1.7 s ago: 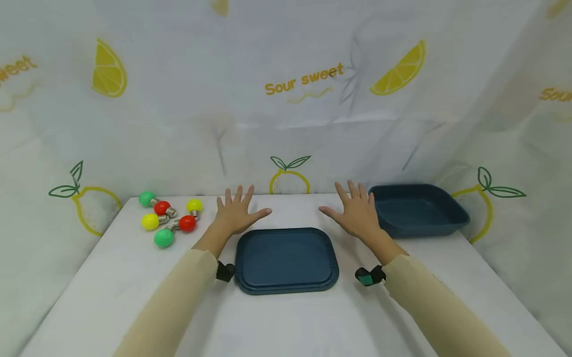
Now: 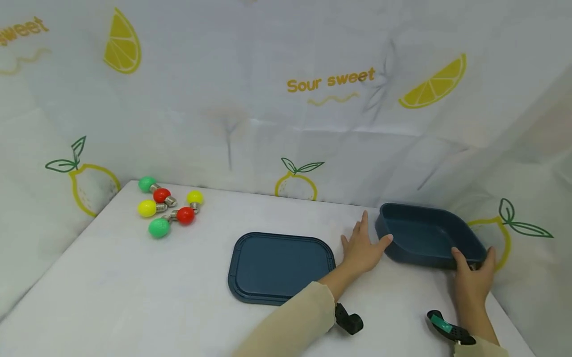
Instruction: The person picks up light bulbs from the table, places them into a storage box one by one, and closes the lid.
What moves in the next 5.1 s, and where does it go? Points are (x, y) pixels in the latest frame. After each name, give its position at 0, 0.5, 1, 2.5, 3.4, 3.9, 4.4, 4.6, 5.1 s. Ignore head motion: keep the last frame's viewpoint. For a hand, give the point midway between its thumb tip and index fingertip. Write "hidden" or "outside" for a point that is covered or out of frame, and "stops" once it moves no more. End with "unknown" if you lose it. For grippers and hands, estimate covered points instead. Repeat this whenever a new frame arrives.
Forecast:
dark blue storage box: (429, 236) (428, 236) (416, 233) (325, 212) (290, 206) stops
left hand: (387, 223) (402, 227) (385, 223) (292, 199) (257, 196) (258, 198) (257, 198) (254, 199) (252, 199)
right hand: (487, 248) (485, 249) (467, 243) (365, 218) (336, 213) stops

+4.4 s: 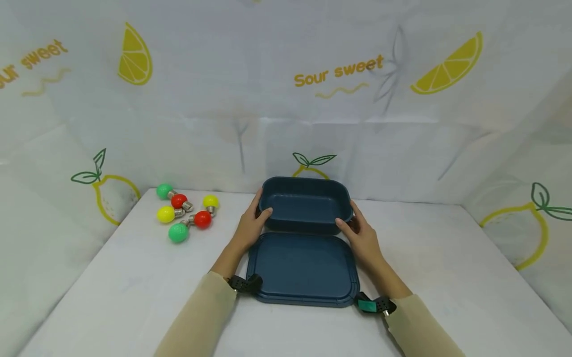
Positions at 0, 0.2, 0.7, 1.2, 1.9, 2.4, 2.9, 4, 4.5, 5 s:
green light bulb: (179, 232) (179, 232) (179, 232) (179, 232) (179, 232) (182, 231) (180, 231) (241, 208) (272, 199) (281, 202)
left hand: (272, 198) (269, 199) (267, 199) (237, 206) (198, 215) (198, 224) (195, 226) (258, 204) (291, 196) (298, 201)

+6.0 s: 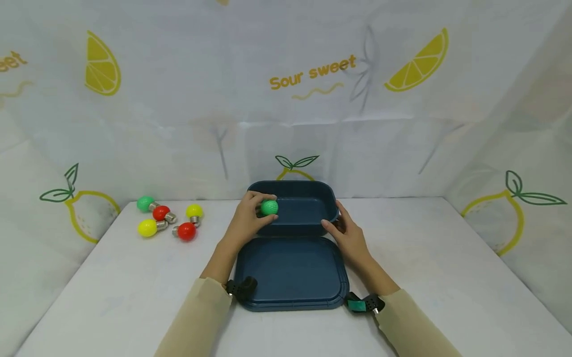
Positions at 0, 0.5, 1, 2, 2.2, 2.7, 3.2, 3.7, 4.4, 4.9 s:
green light bulb: (269, 207) (273, 208) (272, 208) (272, 208) (272, 210) (270, 211) (268, 215) stops
left hand: (283, 209) (282, 209) (281, 209) (282, 209) (281, 209) (281, 209) (280, 208) (252, 197) (219, 202) (214, 207)

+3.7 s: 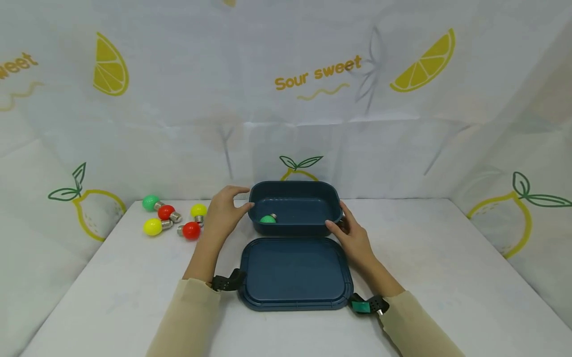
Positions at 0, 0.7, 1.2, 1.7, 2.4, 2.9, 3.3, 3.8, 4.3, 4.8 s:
yellow light bulb: (198, 211) (198, 211) (198, 211) (206, 211) (209, 212) (220, 197) (243, 195) (258, 202) stops
left hand: (257, 197) (224, 201) (218, 207) (218, 211) (222, 213) (233, 199) (256, 197) (271, 205) stops

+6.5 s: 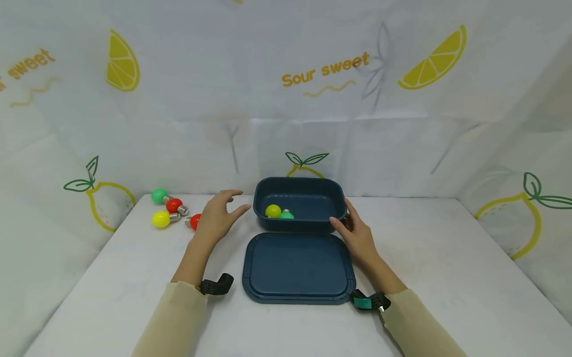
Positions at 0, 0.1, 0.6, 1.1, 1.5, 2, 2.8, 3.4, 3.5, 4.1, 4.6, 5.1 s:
red light bulb: (195, 222) (195, 222) (195, 222) (200, 223) (201, 223) (206, 221) (245, 198) (265, 193) (269, 193) (286, 188) (288, 192) (290, 199)
left hand: (251, 201) (242, 202) (209, 207) (208, 216) (211, 219) (216, 218) (255, 196) (277, 192) (280, 193) (296, 189) (299, 192) (300, 201)

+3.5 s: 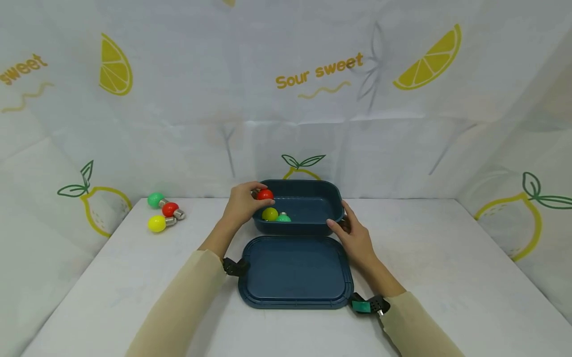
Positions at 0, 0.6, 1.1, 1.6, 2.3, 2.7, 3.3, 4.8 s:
red light bulb: (265, 195) (281, 190) (283, 194) (286, 202) stops
left hand: (276, 195) (293, 191) (296, 194) (296, 203) (296, 200) (292, 186) (265, 183) (175, 209)

